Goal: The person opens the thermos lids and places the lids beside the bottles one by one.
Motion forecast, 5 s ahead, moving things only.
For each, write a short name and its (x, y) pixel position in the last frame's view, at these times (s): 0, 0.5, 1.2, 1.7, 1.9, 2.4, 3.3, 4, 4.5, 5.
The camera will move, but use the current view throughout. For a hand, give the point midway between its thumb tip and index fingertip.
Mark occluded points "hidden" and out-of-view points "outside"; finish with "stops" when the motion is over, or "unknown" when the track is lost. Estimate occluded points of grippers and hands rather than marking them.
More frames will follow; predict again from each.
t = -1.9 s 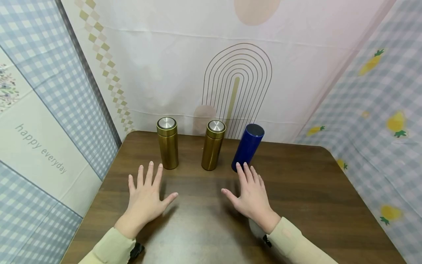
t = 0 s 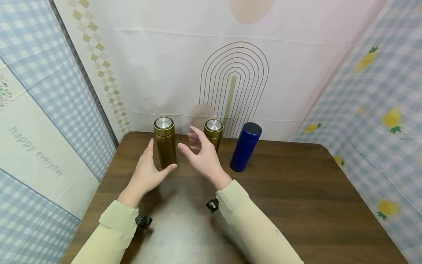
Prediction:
gold thermos bottle: (167, 150) (167, 150) (169, 155) (171, 159) (172, 162) (186, 177) (178, 184) (183, 187) (185, 190) (187, 197)
gold thermos lid with silver top: (164, 125) (164, 125) (169, 134) (178, 143) (181, 147) (207, 162) (216, 176) (218, 177) (219, 178) (218, 185)
left hand: (165, 152) (164, 147) (168, 150) (173, 154) (176, 157) (192, 175) (192, 181) (192, 185) (194, 188) (199, 196)
right hand: (186, 136) (176, 130) (171, 138) (180, 144) (183, 147) (208, 162) (211, 170) (211, 171) (214, 174) (213, 179)

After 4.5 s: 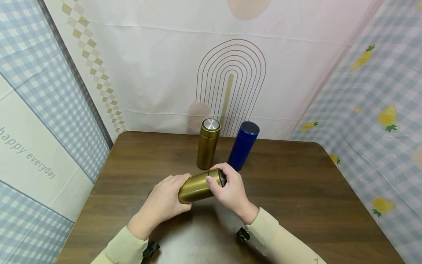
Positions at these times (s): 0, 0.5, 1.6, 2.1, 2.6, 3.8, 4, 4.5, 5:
gold thermos bottle: (182, 191) (185, 199) (172, 186) (173, 186) (175, 179) (175, 183) (175, 183) (175, 184) (176, 186)
left hand: (191, 189) (196, 197) (184, 184) (186, 184) (188, 178) (188, 181) (188, 181) (188, 183) (189, 185)

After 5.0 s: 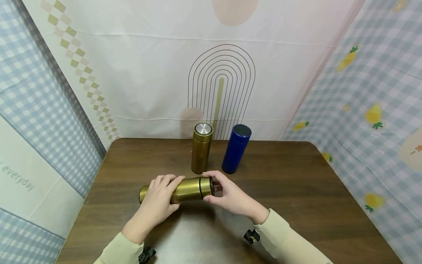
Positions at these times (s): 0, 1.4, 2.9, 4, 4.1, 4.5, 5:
gold thermos bottle: (171, 191) (170, 190) (165, 188) stops
left hand: (183, 190) (183, 189) (176, 186) (178, 187) (178, 187) (178, 187) (173, 186)

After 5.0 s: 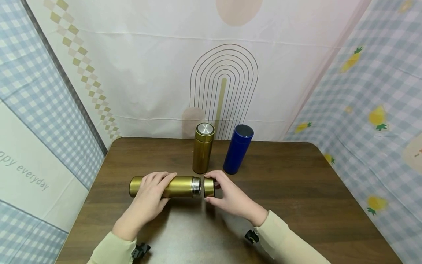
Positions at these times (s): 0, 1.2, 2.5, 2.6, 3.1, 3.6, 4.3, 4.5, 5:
gold thermos bottle: (164, 187) (155, 161) (154, 156) stops
gold thermos lid with silver top: (209, 188) (200, 188) (175, 190) stops
left hand: (175, 186) (158, 160) (156, 153) (157, 153) (157, 153) (155, 154) (154, 166) (159, 168) (185, 163)
right hand: (206, 187) (195, 184) (176, 189) (175, 190) (175, 191) (175, 188) (203, 171) (207, 166) (213, 151)

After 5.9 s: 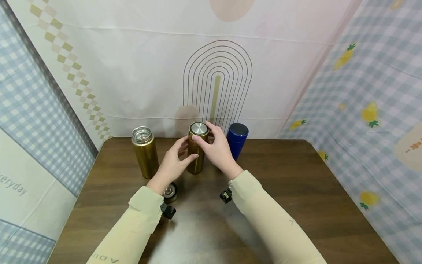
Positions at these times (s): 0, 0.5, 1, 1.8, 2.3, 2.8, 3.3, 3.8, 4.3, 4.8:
gold thermos bottle: (196, 155) (196, 159) (197, 163) (188, 163) (184, 172) (170, 177) (166, 179) (166, 183) (162, 182) (163, 187)
gold thermos lid with silver top: (199, 131) (199, 138) (203, 141) (207, 144) (208, 153) (204, 162) (206, 171) (204, 174) (202, 176) (199, 179)
left hand: (195, 145) (194, 149) (196, 154) (196, 160) (195, 167) (187, 173) (185, 176) (183, 180) (182, 181) (181, 185)
right hand: (201, 129) (201, 137) (205, 140) (210, 143) (212, 152) (207, 163) (204, 168) (201, 173) (199, 176) (194, 179)

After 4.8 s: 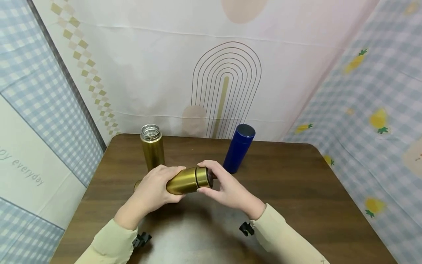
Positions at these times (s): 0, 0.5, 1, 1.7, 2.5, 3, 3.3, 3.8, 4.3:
right hand: (200, 178) (206, 170) (208, 174) (206, 172) (204, 177) (205, 176) (203, 179) (206, 174) (206, 178)

